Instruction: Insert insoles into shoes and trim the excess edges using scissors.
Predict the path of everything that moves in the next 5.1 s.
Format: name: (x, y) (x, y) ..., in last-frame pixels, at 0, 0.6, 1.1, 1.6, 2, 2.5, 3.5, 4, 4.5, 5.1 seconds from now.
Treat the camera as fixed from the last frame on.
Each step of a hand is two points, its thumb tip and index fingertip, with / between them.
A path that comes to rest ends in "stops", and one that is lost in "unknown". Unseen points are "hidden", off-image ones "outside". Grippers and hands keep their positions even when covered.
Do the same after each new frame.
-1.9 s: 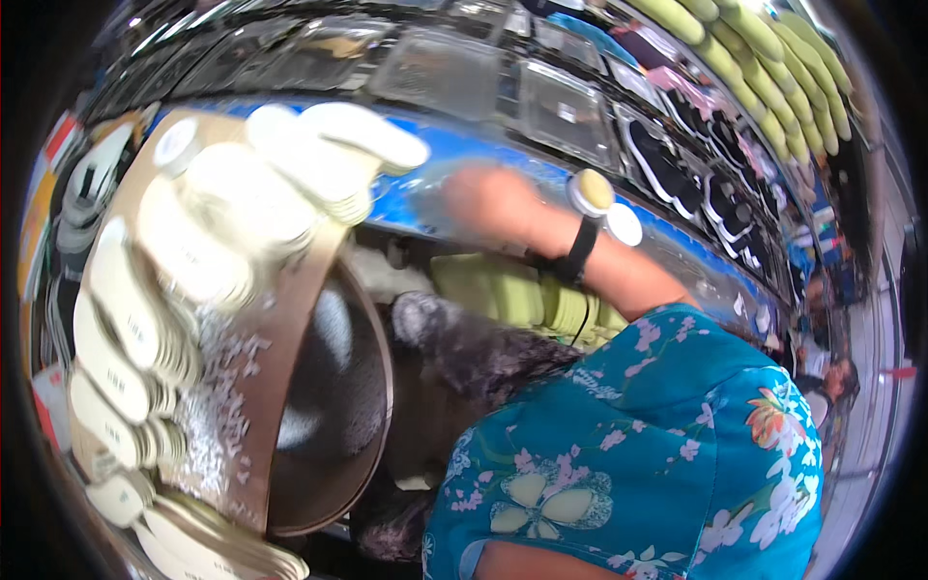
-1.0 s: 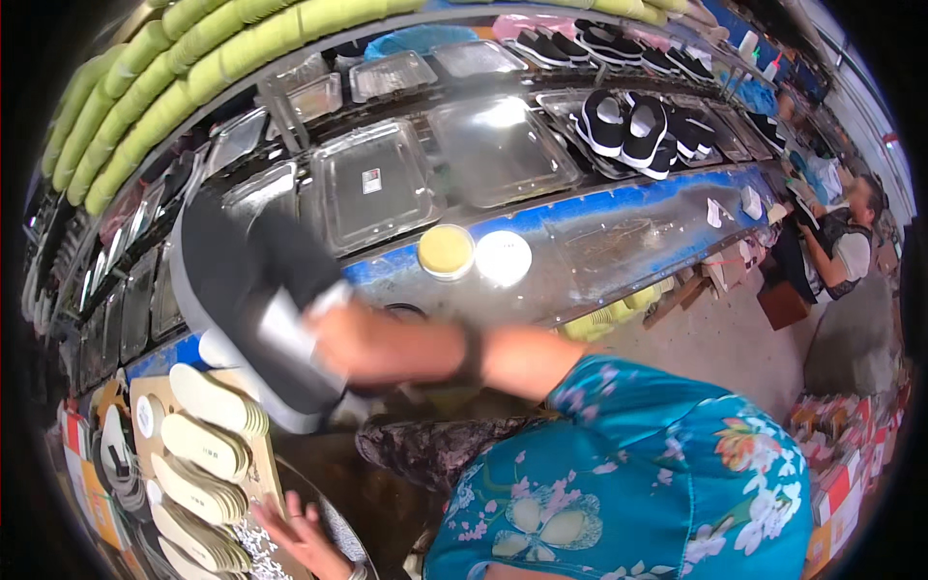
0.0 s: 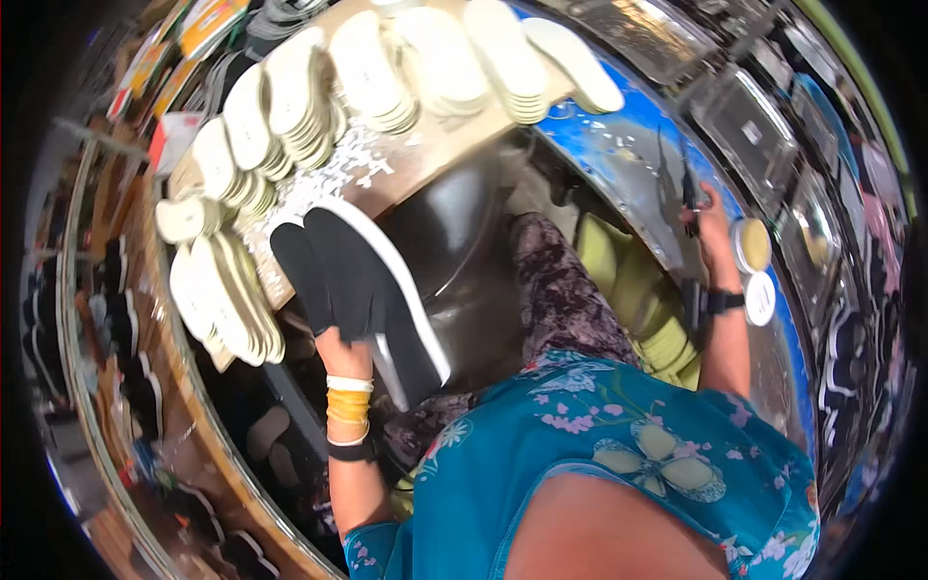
black-handled scissors: (690, 196) (440, 302) (471, 294) (471, 318) (419, 337) (408, 365) (392, 404) (606, 232) (791, 283) (251, 281)
pair of black slip-on shoes: (360, 297) (361, 398) (347, 367) (298, 369) (304, 384) (309, 379) outside hidden hidden hidden
pair of black white-soled shoes: (855, 340) (855, 340) (855, 340) (855, 340) (855, 340) (855, 340) (855, 340) (855, 340) (811, 324) (384, 164)
left hand: (354, 317)/(344, 308) (352, 434)/(343, 404) (323, 398)/(321, 392) (287, 389)/(314, 373) (339, 369)/(368, 345) (335, 387)/(341, 358) outside (313, 355)/(317, 326) (421, 299)/(430, 275) (260, 266)/(288, 235)
right hand: (687, 206)/(698, 185) (449, 323)/(434, 289) (491, 334)/(462, 282) (489, 348)/(464, 310) (450, 359)/(424, 323) (448, 368)/(401, 342) (401, 416)/(379, 386) (618, 269)/(622, 222) (792, 300)/(818, 279) (326, 251)/(274, 212)

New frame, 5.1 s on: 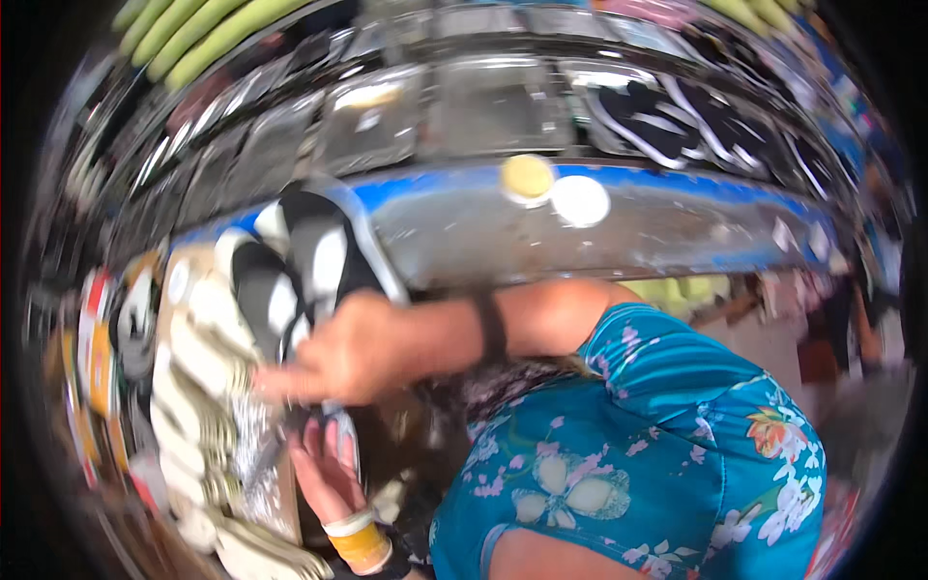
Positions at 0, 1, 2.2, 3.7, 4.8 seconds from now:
black-handled scissors: (287, 425) (328, 470) (320, 470) hidden hidden
pair of black white-soled shoes: (307, 283) hidden (345, 563) (284, 542) (284, 542)
white insole: hidden hidden hidden (255, 575) (241, 507)
right hand: (320, 377)/(269, 373) (313, 500)/(302, 478) (313, 502)/(293, 472) outside/(259, 579) (265, 497)/(255, 512)

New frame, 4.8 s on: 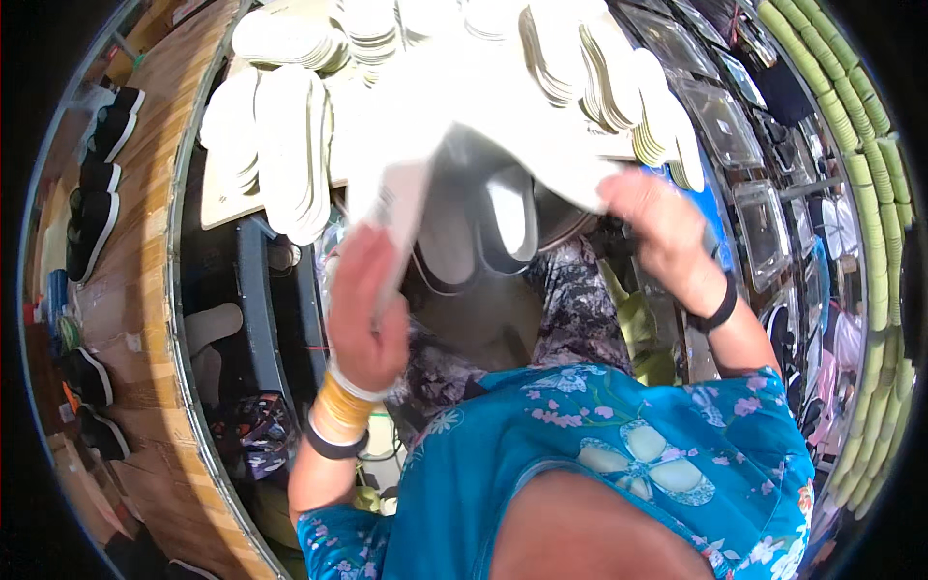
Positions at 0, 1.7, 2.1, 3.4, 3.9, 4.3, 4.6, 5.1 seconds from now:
black-handled scissors: hidden (708, 293) (708, 293) (697, 286) (711, 265) (675, 238) (610, 229) (529, 248)
pair of black white-soled shoes: (476, 225) (471, 196) (456, 187) (474, 194) (472, 195) (476, 198) (478, 193) (469, 205)
white insole: (399, 217) (451, 279) (424, 253) (454, 268) stops
white insole: (544, 148) hidden hidden (523, 209) stops
left hand: (383, 287)/(377, 239) (438, 222)/(432, 226) (428, 201)/(410, 197) (475, 178)/(467, 179) (456, 189)/(456, 179) (463, 203)/(471, 171) (473, 190)/(478, 185) (477, 197)/(480, 188)
right hand: (625, 201)/(606, 187) (510, 213)/(508, 210) (496, 183)/(496, 188) (707, 281)/(711, 280) (698, 274)/(700, 254) (656, 249)/(631, 237) (611, 244)/(587, 241) (555, 223)/(551, 253)

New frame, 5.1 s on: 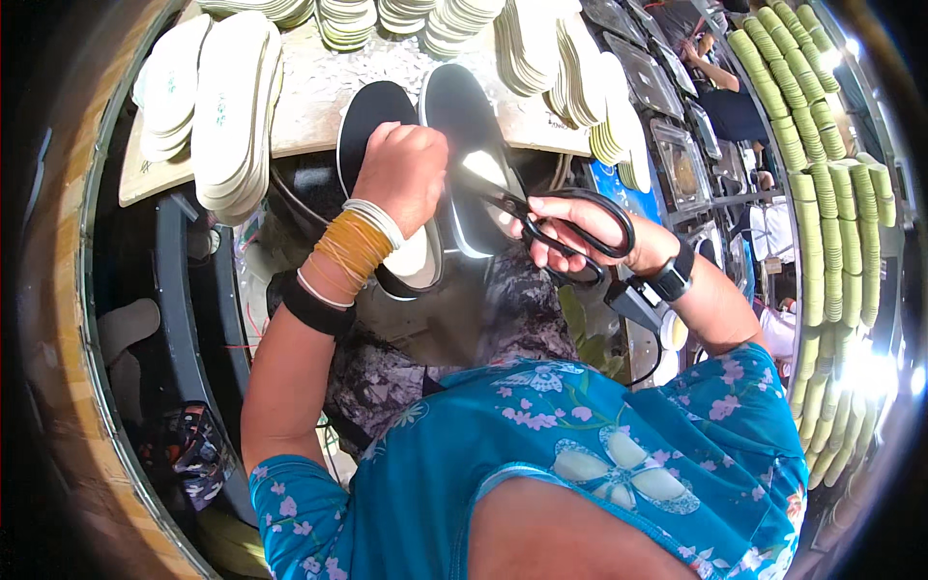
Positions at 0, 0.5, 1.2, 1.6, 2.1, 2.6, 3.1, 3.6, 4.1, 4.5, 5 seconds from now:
black-handled scissors: (536, 219) (639, 200) (526, 397) (406, 517) (625, 221) (739, 242) (720, 175) (392, 176) (479, 164) (466, 213) (450, 237)
pair of black white-soled shoes: (428, 177) (426, 157) hidden hidden hidden hidden hidden hidden hidden hidden hidden
pair of black slip-on shoes: hidden hidden hidden hidden (751, 268) (728, 247) (755, 191) (375, 105) (270, 204) (292, 251) (231, 221)
left hand: (437, 169)/(441, 159) (462, 202)/(411, 214) unknown
right hand: (529, 202)/(519, 236) (595, 192)/(560, 204) (453, 262)/(413, 275) (380, 369)/(372, 363) (540, 253)/(536, 208) (700, 260)/(716, 236) (624, 188)/(639, 151) (378, 235)/(378, 169) (438, 221)/(432, 162) (441, 262)/(431, 215) (433, 287)/(426, 240)

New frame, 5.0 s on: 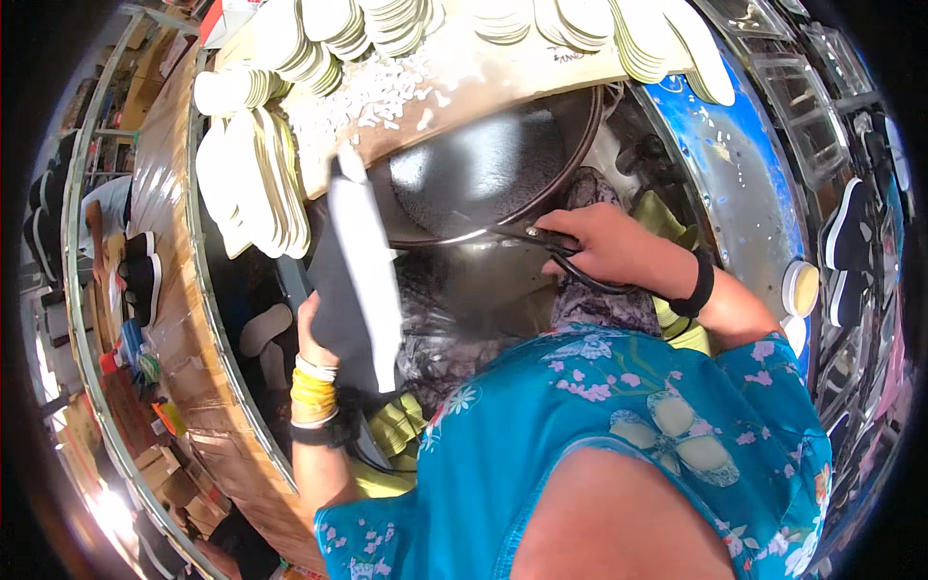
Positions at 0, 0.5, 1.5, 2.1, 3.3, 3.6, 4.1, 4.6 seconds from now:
black-handled scissors: (548, 242) (476, 288) (382, 367) (446, 356) (638, 218) (851, 230) (845, 154) (444, 295)
pair of black slip-on shoes: (352, 275) (306, 289) (238, 404) (226, 438) hidden hidden hidden hidden
pair of black white-soled shoes: (850, 249) (850, 249) (850, 249) (850, 249) (850, 249) (810, 187) (803, 164) (383, 177)
left hand: (342, 319)/(349, 296) (388, 288)/(393, 260) (341, 385)/(336, 355) (321, 373)/(311, 333) (212, 320)/(205, 300) (557, 231)/(574, 209) (529, 233)/(535, 213) (347, 213)/(399, 192)
right hand: (551, 279)/(538, 233) (497, 310)/(478, 263) (462, 338)/(429, 282) (487, 319)/(464, 281) (619, 222)/(610, 181) (834, 244)/(851, 219) (824, 162)/(844, 148) (481, 282)/(429, 242)

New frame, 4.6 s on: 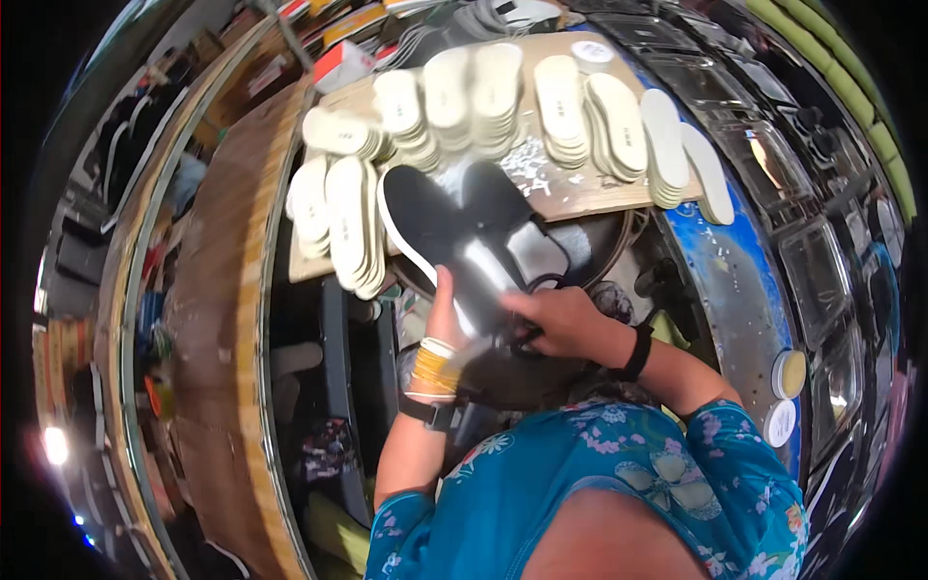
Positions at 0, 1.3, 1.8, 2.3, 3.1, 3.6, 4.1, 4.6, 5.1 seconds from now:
black-handled scissors: (522, 329) (541, 270) (534, 275) (600, 262) (734, 320) stops
pair of black white-soled shoes: (467, 246) (407, 309) (429, 329) (421, 311) (485, 256) (483, 277) stops
white insole: hidden hidden hidden hidden (573, 97) (548, 85) (539, 87) (462, 282) (442, 265)
white insole: hidden hidden hidden hidden (596, 116) (596, 116) (594, 114) (532, 269) (540, 216)
left hand: (440, 266)/(479, 260) (427, 335)/(436, 326) (432, 351)/(442, 338) (412, 356)/(422, 339) (489, 282)/(475, 270) (559, 136)/(549, 124) (538, 115)/(536, 113) (445, 367)/(446, 353) (450, 288)/(435, 264)
right hand: (536, 340)/(502, 300) (526, 296)/(531, 258) (516, 301)/(525, 268) (593, 269)/(603, 245) (537, 307)/(533, 269) (613, 155)/(615, 156) (616, 150)/(614, 146) (557, 339)/(542, 322) (549, 263)/(556, 260)

